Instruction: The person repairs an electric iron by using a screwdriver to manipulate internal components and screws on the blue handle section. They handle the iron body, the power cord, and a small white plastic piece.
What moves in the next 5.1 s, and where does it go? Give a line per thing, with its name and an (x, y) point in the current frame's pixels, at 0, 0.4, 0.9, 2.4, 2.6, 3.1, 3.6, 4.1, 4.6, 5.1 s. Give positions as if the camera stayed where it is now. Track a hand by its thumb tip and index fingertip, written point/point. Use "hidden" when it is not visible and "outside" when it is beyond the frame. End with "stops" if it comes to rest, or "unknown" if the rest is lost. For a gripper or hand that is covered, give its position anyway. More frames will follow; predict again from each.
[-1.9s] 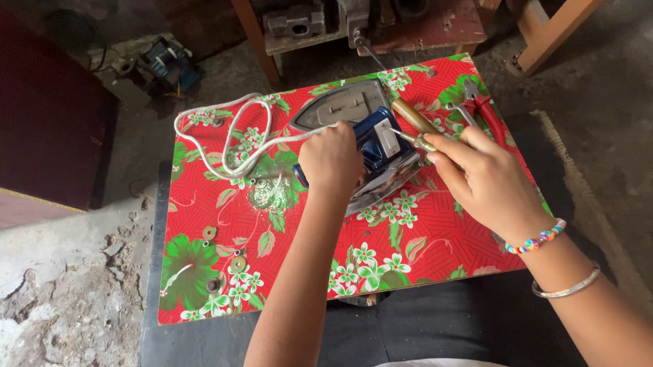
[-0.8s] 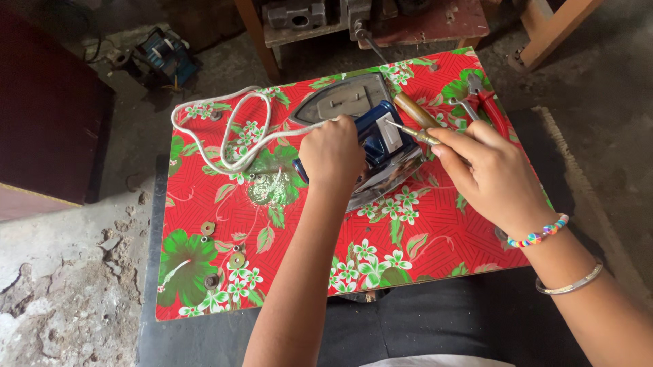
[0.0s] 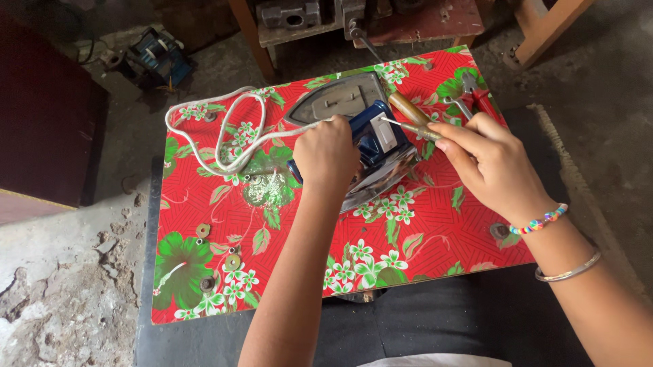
screwdriver: (428, 133) (429, 133) (427, 134) (438, 156) (438, 152) (434, 153) (424, 144) (425, 138) (428, 149) (424, 148)
left hand: (340, 144)/(335, 138) (341, 145)/(336, 139) (342, 146)/(337, 139) (348, 148)/(348, 144) stops
right hand: (442, 145)/(434, 125) (442, 146)/(435, 125) (436, 147)/(430, 127) (440, 162)/(431, 141) (441, 159)/(431, 138) (439, 160)/(428, 139) (438, 163)/(417, 145) (424, 149)/(418, 120) (431, 160)/(422, 138) (425, 158)/(416, 136)

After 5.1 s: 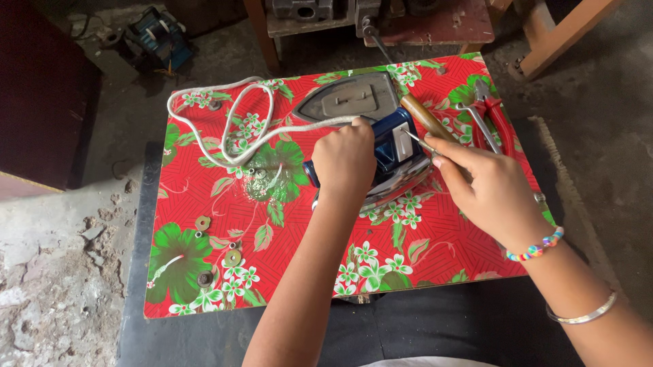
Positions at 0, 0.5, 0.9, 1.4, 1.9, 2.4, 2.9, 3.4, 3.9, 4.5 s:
right hand: (436, 162)/(428, 140) (441, 161)/(427, 141) (455, 162)/(424, 143) (442, 155)/(441, 143) (441, 159)/(438, 138) (438, 163)/(435, 144) (441, 159)/(439, 149) (443, 156)/(437, 142) (447, 156)/(437, 141) (449, 145)/(431, 136)

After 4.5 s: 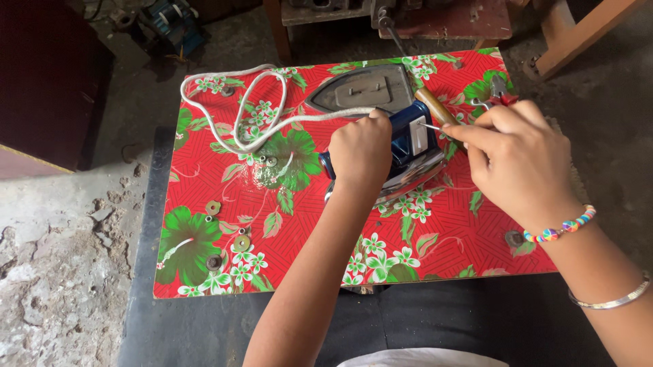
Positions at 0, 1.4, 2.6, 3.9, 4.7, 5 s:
screwdriver: (456, 137) (459, 140) (460, 145) (454, 143) (454, 191) (448, 197)
right hand: (467, 138)/(450, 128) (460, 151)/(453, 129) (462, 150)/(451, 131) (454, 153)/(452, 134) (448, 192)/(440, 181) (431, 137)/(434, 124)

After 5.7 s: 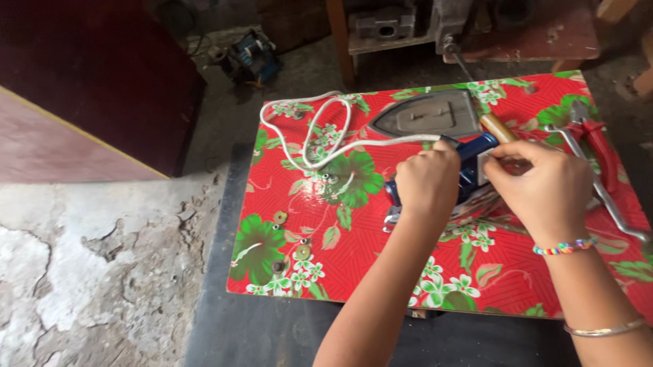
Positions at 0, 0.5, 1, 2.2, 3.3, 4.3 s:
right hand: (490, 160)/(498, 155) (495, 155)/(499, 153) (486, 160)/(492, 153) (487, 160)/(488, 151) (498, 189)/(500, 179) (447, 265)/(454, 259)

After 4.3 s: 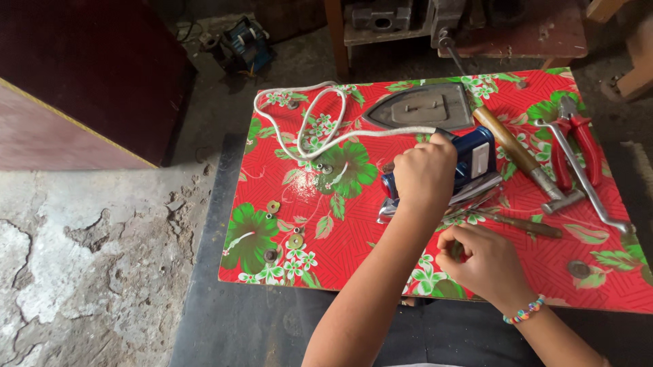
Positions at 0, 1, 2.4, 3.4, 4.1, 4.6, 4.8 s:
screwdriver: (515, 222) (515, 222) (515, 222) (515, 222) (515, 222) (530, 233) (557, 198)
right hand: (440, 253)/(446, 248) (442, 248)/(446, 241) (443, 251)/(444, 237) (524, 170)/(528, 159) (492, 104)/(491, 95) (509, 244)/(507, 224) (542, 216)/(541, 195)

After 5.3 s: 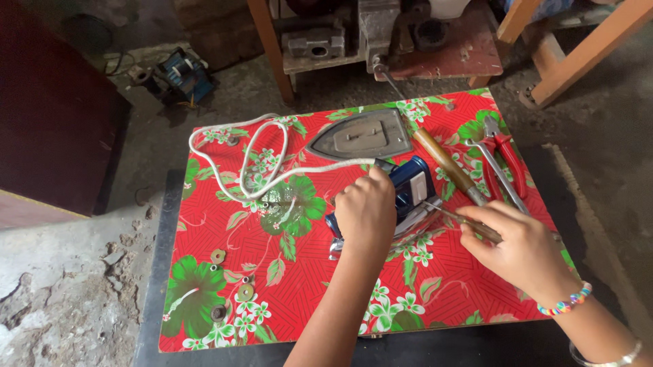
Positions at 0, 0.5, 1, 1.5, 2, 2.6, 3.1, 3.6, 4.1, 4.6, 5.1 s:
screwdriver: (466, 221) (459, 225) (457, 225) (457, 225) (453, 222) (460, 223) (459, 223) (456, 223) (457, 222) (456, 222) (452, 220)
right hand: (465, 231)/(463, 212) (461, 233)/(458, 216) (455, 234)/(456, 218) (452, 233)/(454, 217) (462, 233)/(455, 214) (454, 232)/(457, 212) (461, 232)/(453, 217) (457, 231)/(456, 214) (454, 230)/(450, 216) (454, 231)/(448, 216) (455, 229)/(453, 212)

